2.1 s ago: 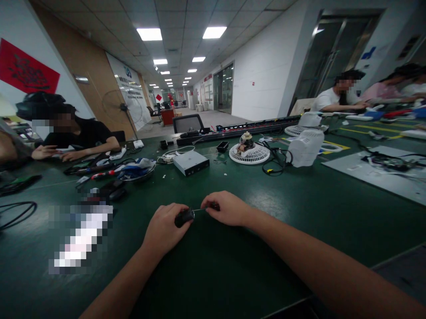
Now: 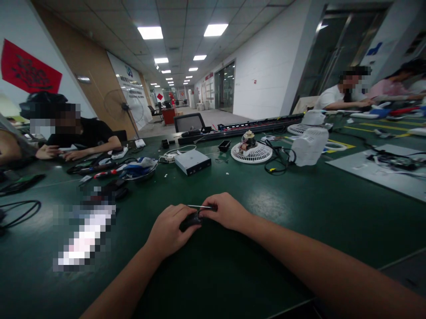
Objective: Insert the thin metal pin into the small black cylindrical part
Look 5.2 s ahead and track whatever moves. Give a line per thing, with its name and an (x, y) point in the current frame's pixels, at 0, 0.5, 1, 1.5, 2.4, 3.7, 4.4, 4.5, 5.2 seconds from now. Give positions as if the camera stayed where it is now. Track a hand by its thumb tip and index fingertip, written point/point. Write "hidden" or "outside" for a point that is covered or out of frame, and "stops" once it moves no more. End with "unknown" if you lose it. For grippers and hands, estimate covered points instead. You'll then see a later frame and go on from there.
small black cylindrical part: (190, 221) (191, 222) (192, 223) (188, 218) (184, 215) (180, 212) (189, 217) stops
left hand: (196, 226)/(197, 214) (197, 228)/(198, 217) (198, 228)/(201, 215) (194, 222)/(196, 210) (189, 218)/(190, 208) (186, 214)/(183, 204) (194, 222)/(197, 209) (194, 222)/(196, 210) (197, 224)/(198, 212)
right hand: (201, 215)/(201, 213) (201, 221)/(198, 215) (199, 223)/(200, 217) (198, 216)/(198, 206) (208, 211)/(205, 213) (199, 217)/(197, 212) stops

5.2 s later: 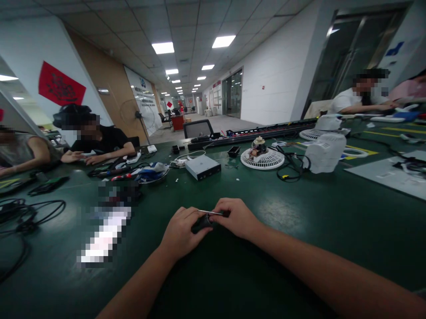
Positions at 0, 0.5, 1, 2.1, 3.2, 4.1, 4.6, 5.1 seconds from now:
small black cylindrical part: (201, 223) (204, 224) (195, 215) (197, 222) (193, 214) (203, 228) (205, 227) (204, 224)
thin metal pin tool with dark handle: (216, 214) (216, 214) (221, 208) (220, 218) (219, 198) (218, 212) (218, 210) (218, 215)
left hand: (209, 229)/(210, 217) (211, 229)/(213, 217) (199, 218)/(200, 207) (200, 225)/(204, 215) (197, 218)/(198, 207) (208, 235)/(211, 221) (210, 233)/(214, 222) (209, 231)/(211, 221)
right hand: (211, 219)/(211, 219) (213, 221)/(214, 217) (221, 208)/(223, 210) (220, 220)/(220, 219) (211, 213)/(216, 203) (214, 223)/(212, 221) (214, 225)/(214, 223) (215, 223)/(216, 224)

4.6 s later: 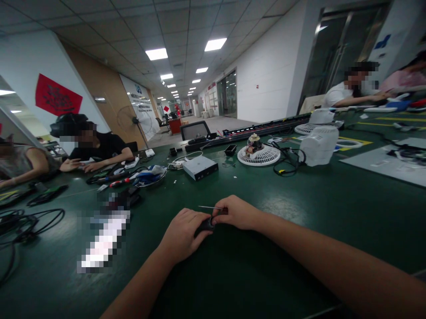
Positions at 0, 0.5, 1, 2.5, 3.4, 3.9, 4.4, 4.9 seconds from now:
small black cylindrical part: (204, 226) (202, 223) (200, 223) (198, 219) (192, 216) (191, 215) (197, 219) (198, 221)
left hand: (209, 232)/(212, 221) (208, 230)/(209, 219) (205, 229)/(210, 215) (201, 224)/(203, 213) (197, 219)/(195, 208) (196, 217)/(194, 213) (203, 225)/(201, 214) (206, 227)/(205, 216)
right hand: (212, 224)/(213, 222) (214, 221)/(214, 222) (209, 221)/(216, 221) (219, 210)/(215, 211) (212, 219)/(218, 212) (217, 212)/(215, 213) (214, 219)/(211, 212) (211, 218)/(206, 214)

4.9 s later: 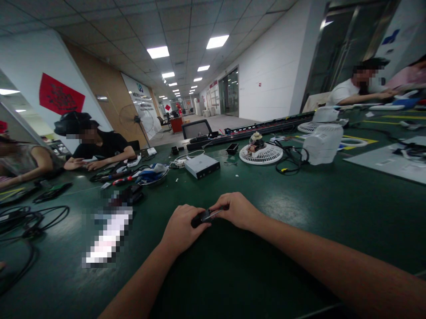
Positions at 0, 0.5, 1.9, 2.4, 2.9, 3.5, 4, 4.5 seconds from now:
left hand: (208, 225)/(207, 214) (207, 224)/(206, 211) (198, 218)/(199, 209) (201, 221)/(204, 211) stops
right hand: (213, 216)/(208, 212) (215, 213)/(210, 212) (220, 210)/(217, 209) (219, 207)/(216, 209) (218, 209)/(217, 210) (217, 209)/(223, 214) (215, 208)/(213, 208) (217, 204)/(214, 203)

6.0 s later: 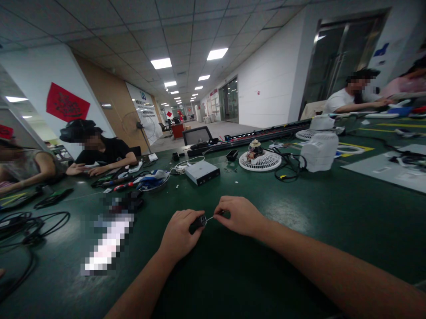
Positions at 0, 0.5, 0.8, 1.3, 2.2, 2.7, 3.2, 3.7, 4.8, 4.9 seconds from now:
thin metal pin tool with dark handle: (216, 214) (216, 214) (218, 212) (218, 212) (218, 209) (218, 213) (217, 207) (218, 200) (216, 207) (215, 207)
left hand: (200, 226)/(205, 215) (201, 228)/(206, 216) (201, 229)/(206, 216) (201, 229)/(206, 216) (199, 226)/(203, 214) (200, 228)/(205, 216) (200, 224)/(200, 214) (206, 228)/(206, 223) (208, 231)/(208, 221) (209, 231)/(208, 220)
right hand: (217, 217)/(216, 216) (216, 216)/(212, 216) (217, 215)/(214, 214) (218, 213)/(215, 213) (219, 211)/(216, 210) (219, 214)/(215, 213) (217, 208)/(216, 208) (210, 223)/(220, 211) (213, 222)/(224, 218) (212, 224)/(223, 220)

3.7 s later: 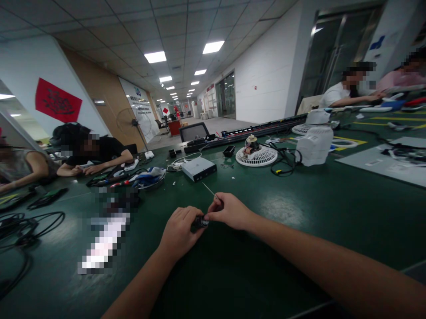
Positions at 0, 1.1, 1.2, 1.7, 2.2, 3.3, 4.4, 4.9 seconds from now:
thin metal pin tool with dark handle: (214, 196) (212, 203) (211, 203) (213, 202) (212, 201) (215, 208) (216, 216) (216, 211)
right hand: (206, 219)/(217, 207) (210, 218)/(220, 214) (208, 219)/(219, 215) (211, 224)/(222, 213) (211, 207)/(214, 208) (216, 211)/(214, 211) (217, 217)/(215, 218) (217, 213)/(216, 214)

